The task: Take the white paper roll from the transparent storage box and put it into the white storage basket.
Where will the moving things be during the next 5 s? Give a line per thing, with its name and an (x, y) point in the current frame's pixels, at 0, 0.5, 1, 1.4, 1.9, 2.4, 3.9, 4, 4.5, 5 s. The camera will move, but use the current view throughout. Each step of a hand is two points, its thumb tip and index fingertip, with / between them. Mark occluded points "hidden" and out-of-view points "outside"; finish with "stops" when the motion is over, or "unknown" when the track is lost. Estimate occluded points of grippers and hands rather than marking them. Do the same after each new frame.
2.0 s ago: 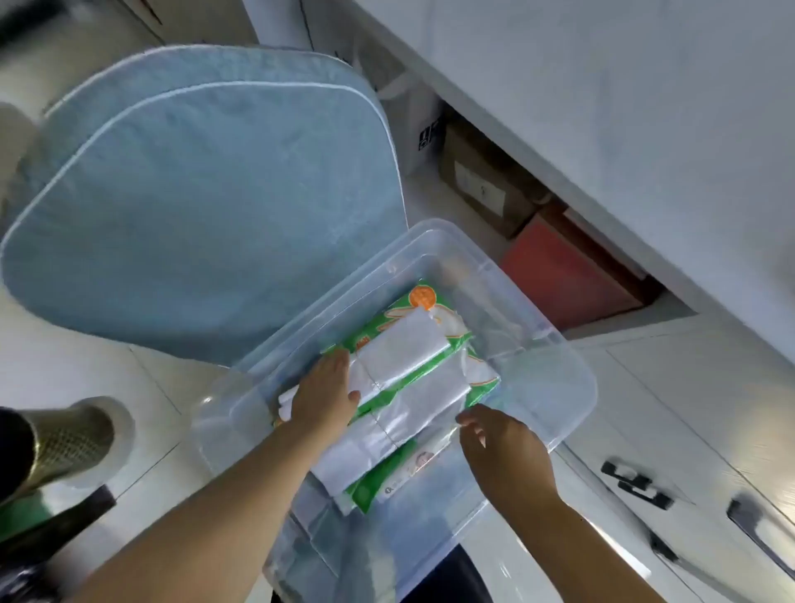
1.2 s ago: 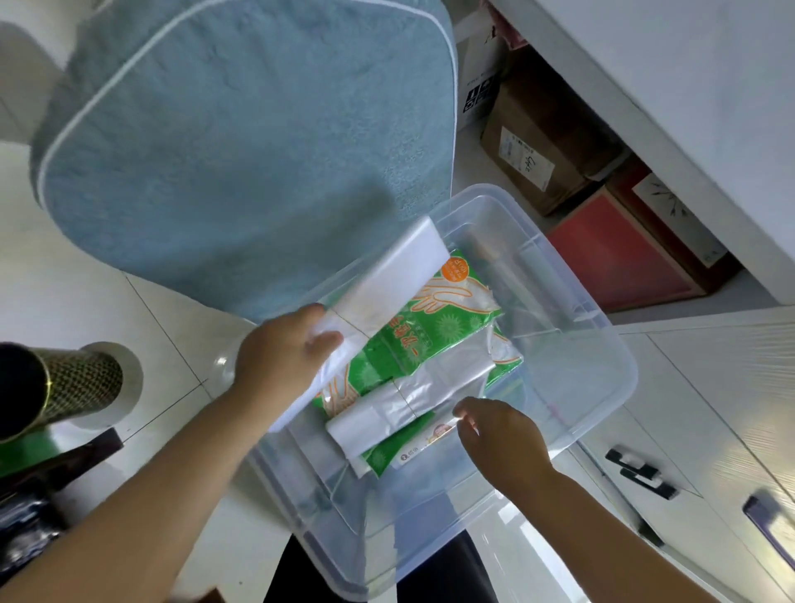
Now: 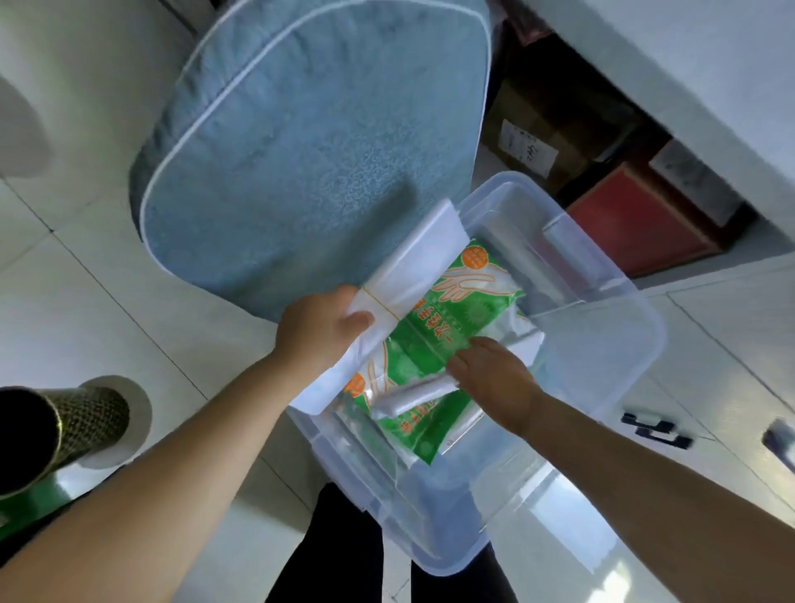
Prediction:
banded white bag bundle: (381, 305) (508, 274) outside outside outside outside outside stops
banded white bag bundle: (457, 377) (684, 344) outside outside outside outside outside outside outside outside
left hand: (368, 309)/(353, 311) (507, 293)/(468, 293) outside outside outside outside outside outside outside outside
right hand: (481, 387)/(466, 379) (731, 349)/(761, 347) outside outside outside outside outside outside outside outside

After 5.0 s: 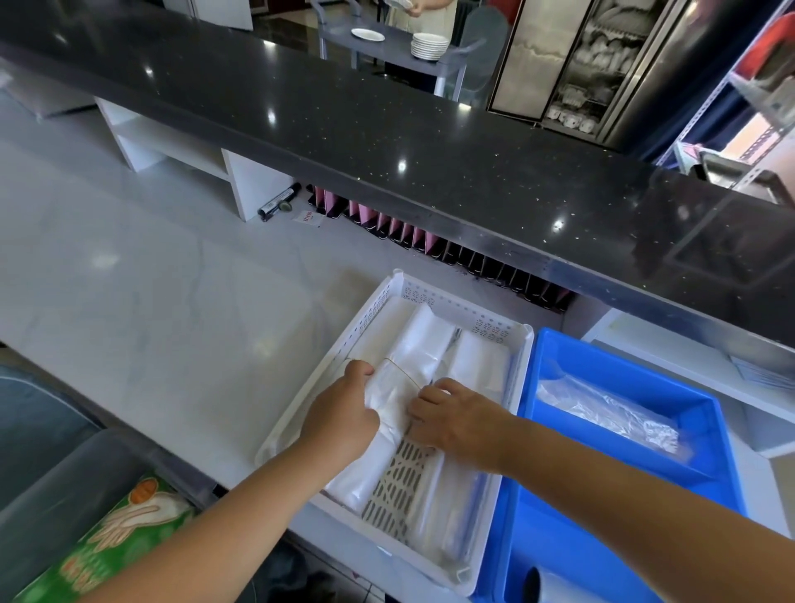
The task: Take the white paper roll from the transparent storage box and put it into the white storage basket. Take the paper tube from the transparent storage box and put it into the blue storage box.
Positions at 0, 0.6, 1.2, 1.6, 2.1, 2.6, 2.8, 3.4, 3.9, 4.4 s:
loose folded white bags: (462, 441) (438, 442) (468, 416) (430, 429) (429, 416) (432, 433) (431, 434) (445, 405) stops
left hand: (359, 406)/(368, 365) (365, 416)/(373, 369) (445, 403)/(461, 414) (412, 411)/(407, 395) (417, 435)/(407, 388) (389, 466)/(403, 389) (390, 472)/(395, 393) (273, 476)/(283, 437) outside outside
right hand: (437, 443)/(419, 447) (446, 426)/(423, 430) (474, 394)/(467, 395) (462, 441)/(444, 429) (456, 397)/(440, 390) (442, 378)/(424, 348) (448, 384)/(435, 344) (359, 428)/(340, 413) (142, 594)/(115, 601) outside

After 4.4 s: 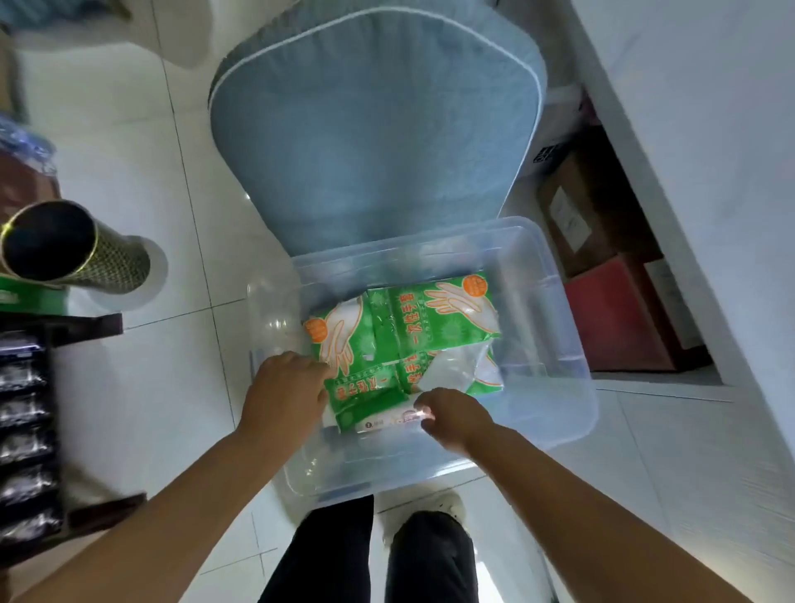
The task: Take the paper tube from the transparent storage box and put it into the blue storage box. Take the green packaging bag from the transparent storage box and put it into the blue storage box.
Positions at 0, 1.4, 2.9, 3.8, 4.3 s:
printed paper tube roll: (395, 419) (564, 424) outside hidden hidden
left hand: (314, 402)/(321, 394) (481, 406)/(508, 346) outside (357, 400)/(379, 358) (325, 368)/(333, 348)
right hand: (425, 414)/(415, 399) (558, 465)/(591, 413) outside (575, 457)/(568, 444) (449, 347)/(437, 338)

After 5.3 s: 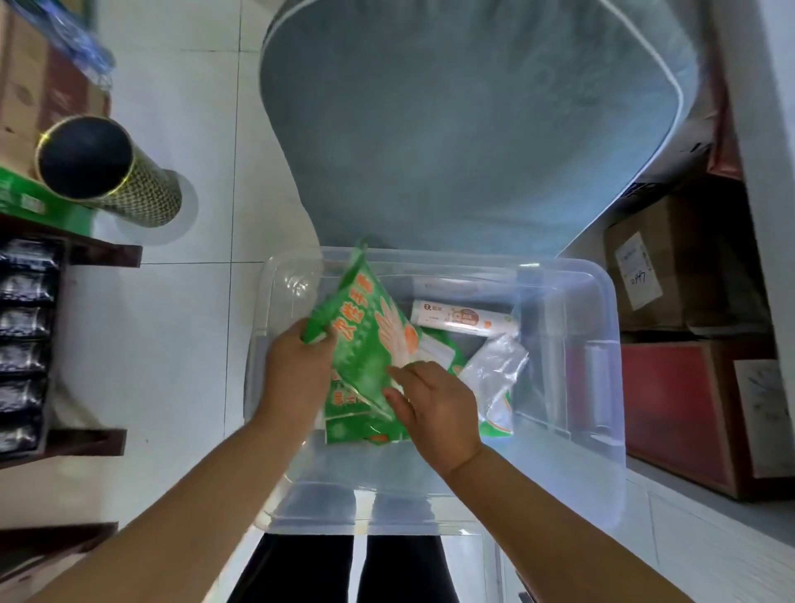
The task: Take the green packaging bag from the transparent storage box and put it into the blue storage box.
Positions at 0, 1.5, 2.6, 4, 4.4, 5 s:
green disposable glove pack: (368, 333) (571, 283) outside outside outside outside
green disposable glove pack: (360, 416) outside hidden outside outside hidden
left hand: (334, 326)/(349, 322) (625, 304)/(658, 293) unknown
right hand: (388, 383)/(394, 371) outside unknown

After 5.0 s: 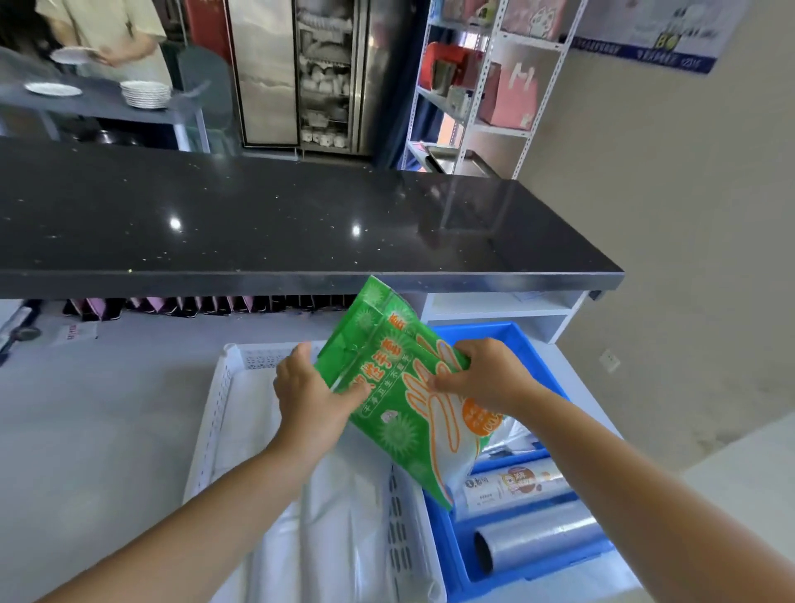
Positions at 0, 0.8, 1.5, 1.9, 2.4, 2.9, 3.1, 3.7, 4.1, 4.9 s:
green disposable glove pack: (416, 361) (415, 363) (507, 274) (487, 289) (461, 315) (458, 350) (457, 352) (455, 349) (460, 333) (460, 333)
green disposable glove pack: (407, 392) (413, 367) (511, 287) (489, 298) (464, 319) (461, 355) (459, 356) (457, 354) (463, 338) (463, 338)
clear loose plastic gloves: hidden hidden (496, 363) (497, 362) (536, 364) (557, 396) (557, 394) (551, 396) (524, 332) (493, 358)
left hand: (369, 386)/(314, 350) (405, 362)/(386, 338) (455, 365)/(453, 348) (461, 382)/(445, 374) (463, 418)/(477, 398) (488, 430)/(500, 426) (487, 431)/(496, 430) (477, 441)/(496, 422) (461, 364)/(475, 347) (460, 369)/(455, 343)
right hand: (427, 381)/(452, 379) (441, 384)/(448, 362) (562, 310)/(569, 284) (543, 303)/(540, 282) (509, 317)/(499, 294) (483, 349)/(466, 332) (484, 354)/(463, 337) (474, 333)/(464, 316) (516, 348)/(500, 327) (497, 372)/(489, 361)

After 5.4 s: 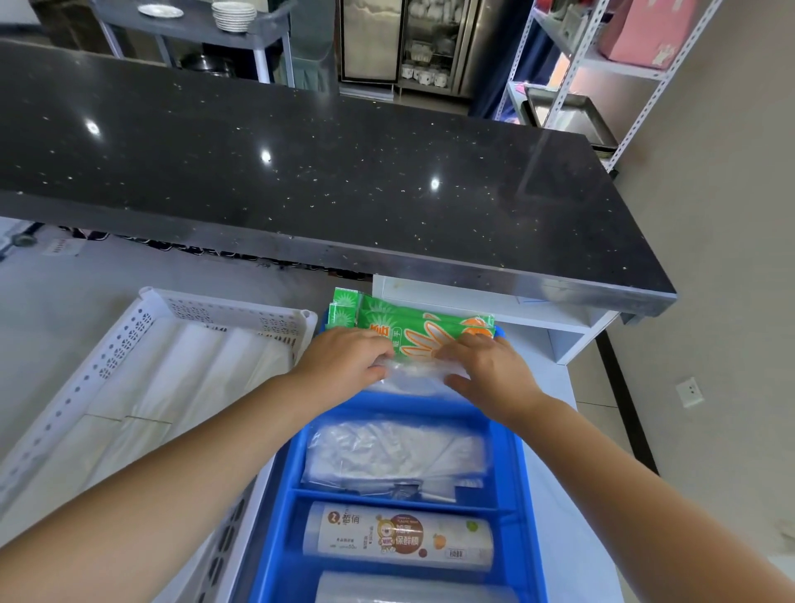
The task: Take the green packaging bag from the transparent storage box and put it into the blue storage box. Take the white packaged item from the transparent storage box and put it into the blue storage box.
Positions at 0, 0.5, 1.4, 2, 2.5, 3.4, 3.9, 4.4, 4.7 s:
clear loose plastic gloves: (416, 375) (406, 381) (413, 391) (391, 394) (373, 464) hidden hidden hidden hidden
left hand: (386, 365)/(388, 355) (347, 374)/(343, 370) (338, 366)/(346, 324) (327, 383)/(342, 364) outside/(7, 533) outside outside outside outside
right hand: (443, 373)/(435, 348) (444, 387)/(436, 363) (464, 390)/(462, 377) (427, 380)/(421, 360) (172, 478)/(163, 458) outside outside outside outside

